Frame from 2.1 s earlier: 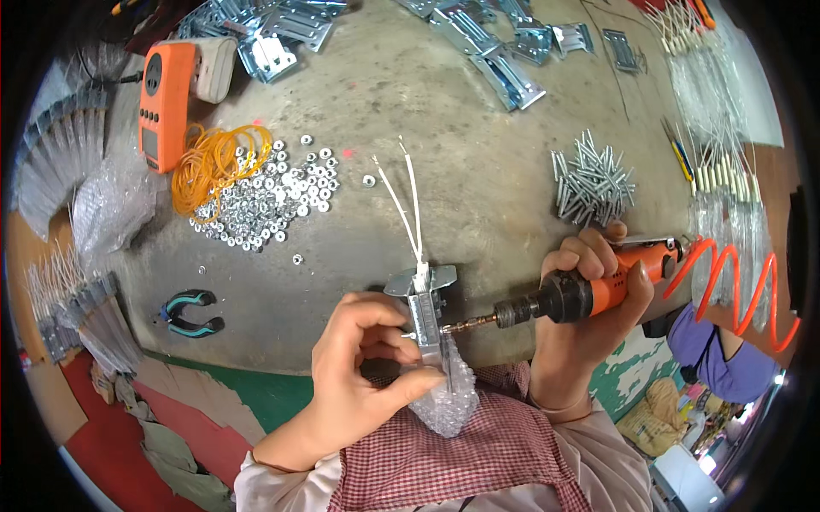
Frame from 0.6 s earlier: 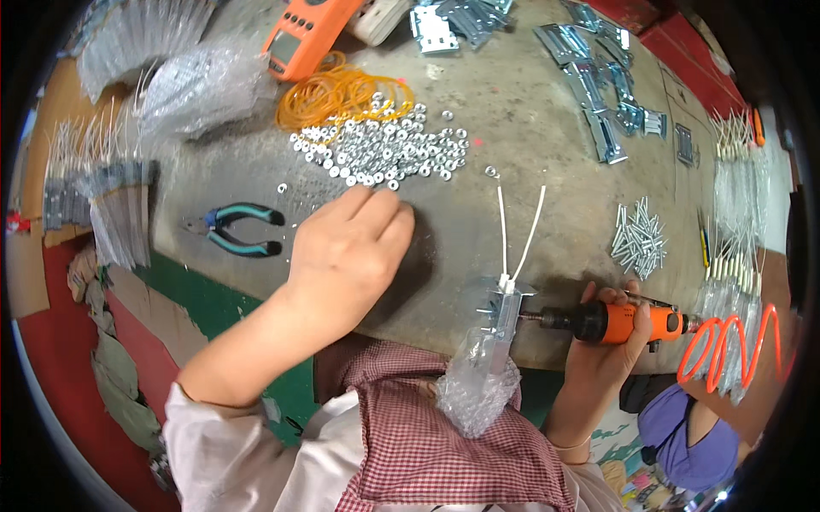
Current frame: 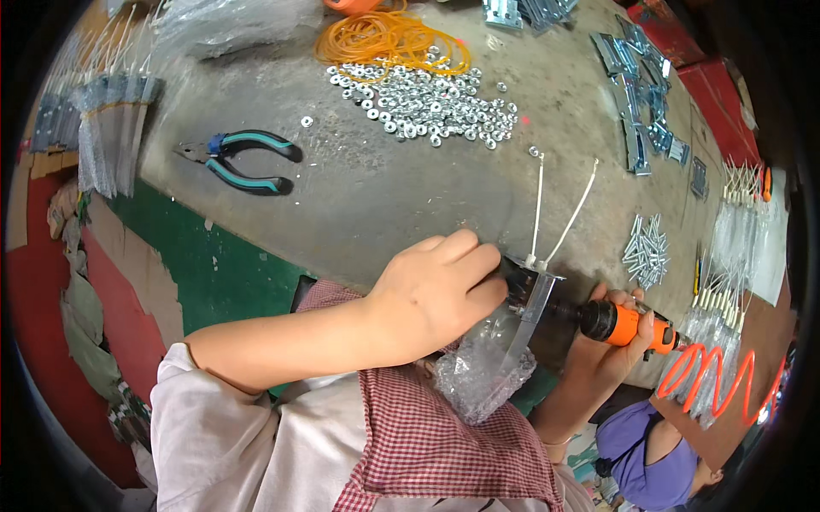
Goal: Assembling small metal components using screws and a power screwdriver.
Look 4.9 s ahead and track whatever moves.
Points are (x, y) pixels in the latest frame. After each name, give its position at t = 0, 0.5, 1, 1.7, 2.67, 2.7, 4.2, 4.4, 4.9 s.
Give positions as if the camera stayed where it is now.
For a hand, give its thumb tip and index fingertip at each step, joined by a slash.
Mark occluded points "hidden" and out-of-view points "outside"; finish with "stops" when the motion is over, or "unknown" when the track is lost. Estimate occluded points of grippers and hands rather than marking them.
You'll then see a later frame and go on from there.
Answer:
orange power screwdriver with coiled hose: (620, 325) (617, 323) (614, 324) (682, 348) (677, 334) stops
bubble-wrapped heating element with white wires: (512, 335) (481, 336) (482, 331) (486, 321) (392, 138) (380, 136) (493, 228) (493, 103) (467, 304)
yellow rubber band: hidden hidden hidden hidden hidden hidden (559, 147) (419, 308) (629, 371)
left hand: (476, 300)/(489, 286) (459, 298)/(472, 289) (442, 320)/(460, 293) (472, 359)/(483, 255) (303, 295)/(292, 215) (255, 247)/(234, 158) (399, 281)/(397, 203) (413, 205)/(393, 120) (357, 332)/(380, 274)
right hand: (652, 315)/(640, 294) (651, 315)/(634, 300) (647, 318)/(629, 303) (701, 343)/(693, 311) (409, 274)/(411, 231) (401, 280)/(405, 232) (721, 205)/(714, 194) (339, 432)/(288, 402) outside/(504, 243)

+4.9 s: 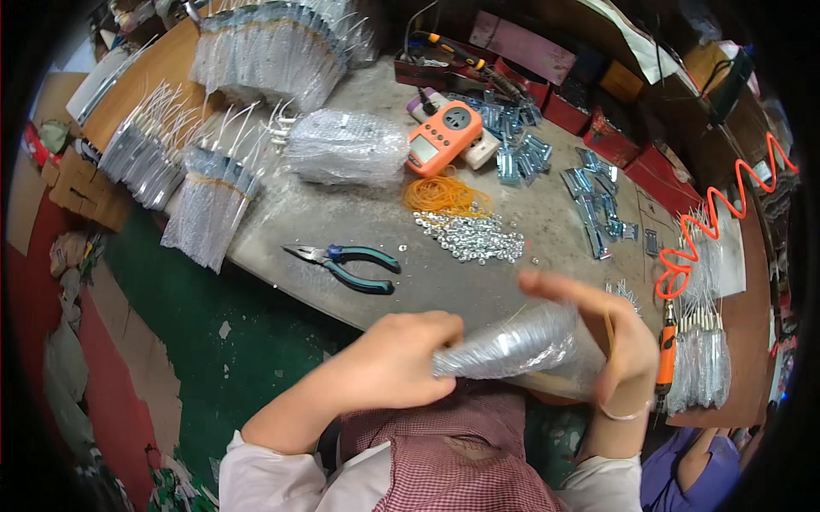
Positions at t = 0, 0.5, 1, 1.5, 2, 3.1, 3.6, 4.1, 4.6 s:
bubble-wrapped heating element with white wires: (512, 348) (397, 195) (207, 192) (192, 198) hidden hidden hidden hidden hidden
bubble-wrapped heating element with white wires: hidden hidden (334, 141) (356, 140) (443, 311) (510, 412) (510, 394) stops
yellow rubber band: (609, 333) (402, 208) (203, 186) (197, 180) hidden hidden hidden hidden hidden
ribbed metal bracket: hidden hidden hidden hidden hidden (535, 375) (520, 355) stops
long silver screws: hidden hidden hidden hidden hidden hidden hidden (636, 331) (615, 343)
left hand: (448, 376)/(460, 338) (354, 253)/(274, 184) (222, 190)/(178, 145) (197, 206)/(162, 182) (433, 269)/(435, 227) (527, 396)/(531, 396) (511, 350)/(526, 380) (517, 346)/(527, 372) (515, 350)/(527, 372)
right hand: (577, 417)/(538, 281) (395, 272)/(390, 197) (352, 158)/(367, 125) (366, 173)/(380, 122) (529, 279)/(538, 248) (552, 377)/(563, 362) (641, 322)/(646, 319) (635, 340)/(638, 336) (622, 345)/(625, 337)

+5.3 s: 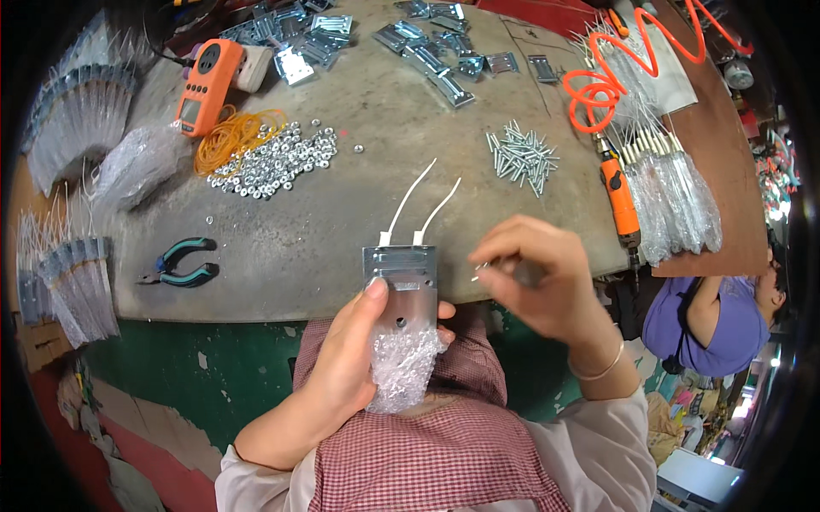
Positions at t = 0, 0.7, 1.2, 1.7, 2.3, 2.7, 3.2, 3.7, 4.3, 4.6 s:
bubble-wrapped heating element with white wires: (401, 326) (402, 327) (399, 294) (422, 283) (427, 291) (429, 293) (428, 283) (425, 286) (411, 291) (421, 294)
ribbed metal bracket: (400, 266) (403, 264) (400, 235) (430, 220) (438, 213) (440, 208) (430, 205) (429, 206) (414, 213) (423, 215)
ribbed metal bracket: hidden hidden hidden hidden (384, 184) (408, 209) (399, 212) (406, 207) (390, 216) (397, 220)
long silver screws: (482, 269) (435, 280) hidden hidden (417, 223) hidden hidden hidden hidden hidden
left hand: (375, 277)/(427, 287) (407, 300)/(426, 285) (393, 281)/(401, 253) (283, 71)/(276, 56) (345, 171)/(349, 156) (379, 202)/(377, 197) (370, 195)/(374, 186) (396, 208)/(387, 184) (412, 279)/(415, 226) (416, 284)/(417, 232)
right hand: (486, 272)/(478, 254) (439, 294)/(440, 272) (406, 328)/(396, 253) (418, 295)/(442, 210) (419, 297)/(448, 208) (427, 293)/(450, 205) (425, 297)/(440, 211) (425, 297)/(442, 212) (594, 219)/(610, 186) (622, 225)/(634, 196)

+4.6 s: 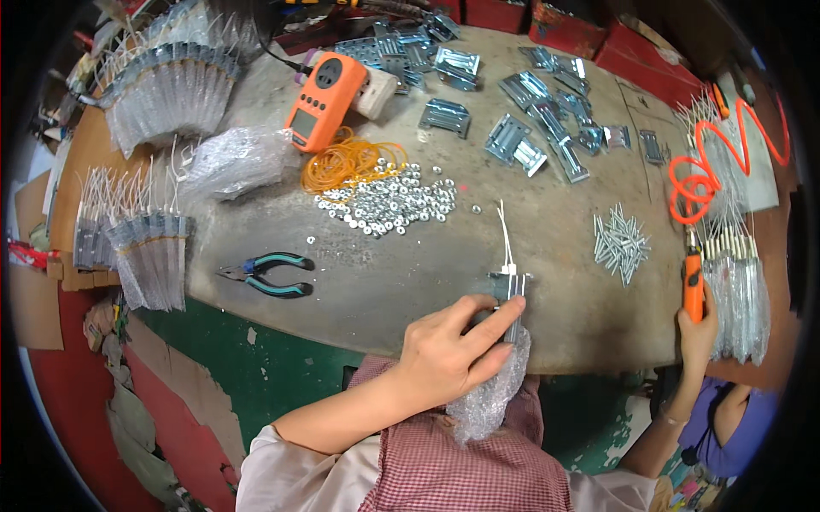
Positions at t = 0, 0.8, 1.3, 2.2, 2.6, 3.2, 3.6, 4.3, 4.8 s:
orange power screwdriver with coiled hose: (693, 287) (620, 310) (620, 309) (617, 306) (615, 305) (614, 304) (616, 305) (617, 299) (620, 285)
bubble-wrapped heating element with white wires: (502, 358) (502, 349) (506, 348) (507, 349) (510, 347) (512, 331) (506, 336) (517, 341) (541, 327)
ribbed metal bracket: (523, 287) (513, 293) (519, 292) (517, 293) (526, 293) (527, 292) (523, 289) (540, 278) (561, 247)
ribbed metal bracket: (498, 285) (495, 287) (497, 288) (495, 289) (501, 292) (497, 294) (496, 291) (509, 280) (530, 249)
long silver screws: hidden (515, 313) (517, 317) hidden hidden hidden (494, 307) hidden hidden
small silver flange nut: hidden hidden hidden hidden hidden hidden hidden (403, 301) (449, 300)
left hand: (500, 347)/(515, 303) (499, 347)/(491, 303) (507, 347)/(495, 305) (499, 341)/(491, 305) (491, 334)/(485, 297) (349, 254)/(362, 213) (379, 289)/(380, 278) (393, 305)/(389, 301) (439, 304)/(439, 294)
right hand: (687, 314)/(704, 286) (647, 298)/(638, 275) (648, 299)/(637, 277) (648, 296)/(634, 266) (645, 292)/(631, 254) (645, 292)/(633, 260) (646, 294)/(636, 263) (650, 282)/(638, 261) (657, 274)/(647, 251)

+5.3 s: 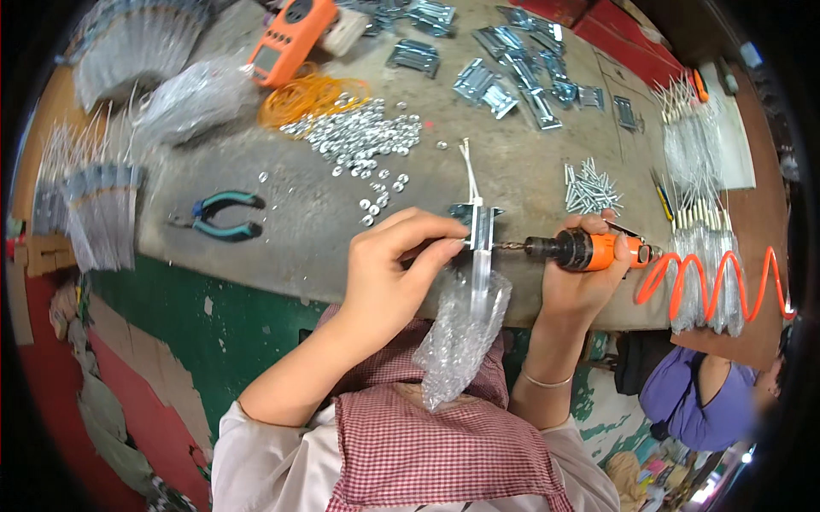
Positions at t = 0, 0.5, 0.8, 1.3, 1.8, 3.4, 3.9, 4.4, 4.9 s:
orange power screwdriver with coiled hose: (592, 251) (590, 263) (590, 269) (594, 268) (591, 242) (580, 238) (588, 250) (591, 260) (593, 270)
bubble-wrapped heating element with white wires: (471, 301) (460, 306) (462, 309) (467, 310) (482, 291) (443, 297) (463, 295) (475, 295) (479, 289)
ribbed metal bracket: (493, 225) (474, 246) (475, 252) (476, 253) (503, 206) (468, 216) (481, 221) (481, 231) (480, 236)
ribbed metal bracket: (464, 220) (448, 241) (445, 248) (450, 251) (473, 205) hidden (458, 216) (459, 226) (458, 233)
small silver flange nut: (464, 241) (458, 260) (458, 269) (463, 268) hidden hidden (373, 355) hidden hidden
left hand: (449, 248)/(457, 236) (449, 267)/(450, 251) (454, 274)/(449, 263) (455, 270)/(455, 259) (410, 365)/(411, 356) (498, 272)/(503, 265) (366, 361)/(369, 352) (465, 304)/(481, 286) (457, 310)/(470, 288)
right hand: (623, 236)/(612, 216) (625, 250)/(609, 232) (628, 256)/(613, 236) (634, 252)/(617, 226) (626, 232)/(610, 212) (592, 221)/(580, 206) (619, 236)/(607, 217) (622, 244)/(607, 224) (621, 253)/(604, 235)

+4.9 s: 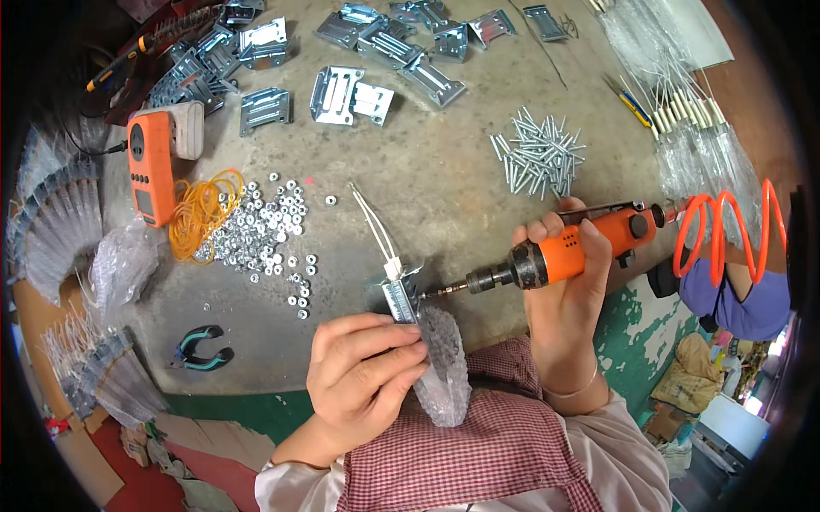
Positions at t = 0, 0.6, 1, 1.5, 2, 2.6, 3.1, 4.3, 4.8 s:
orange power screwdriver with coiled hose: (566, 253) (558, 255) (565, 248) (559, 250) (549, 246) (549, 248) (551, 246) (648, 328) (648, 328)
bubble-wrapped heating element with white wires: (430, 343) (436, 341) (455, 335) (442, 342) (413, 343) (402, 338) (405, 333) (369, 460) (236, 338)
ribbed metal bracket: (411, 284) (422, 278) (453, 268) (439, 274) (398, 294) (395, 298) (388, 293) (406, 454) (337, 391)
ribbed metal bracket: (386, 293) (391, 290) (421, 284) (406, 285) (363, 305) (353, 309) (351, 300) hidden hidden
small silver flange nut: hidden (391, 307) (410, 302) (400, 304) hidden hidden hidden hidden hidden
left hand: (421, 364)/(418, 349) (379, 326)/(374, 311) (403, 316)/(392, 300) (389, 317)/(382, 309) (364, 345)/(368, 320) (371, 359)/(371, 317) (371, 350)/(371, 309) (336, 458)/(350, 445) (202, 493)/(187, 485)
right hand: (595, 223)/(569, 199) (584, 222)/(560, 201) (593, 214)/(570, 195) (591, 215)/(565, 197) (583, 207)/(552, 201) (586, 207)/(549, 205) (581, 210)/(548, 204) (449, 413)/(412, 383) (319, 393)/(306, 360)

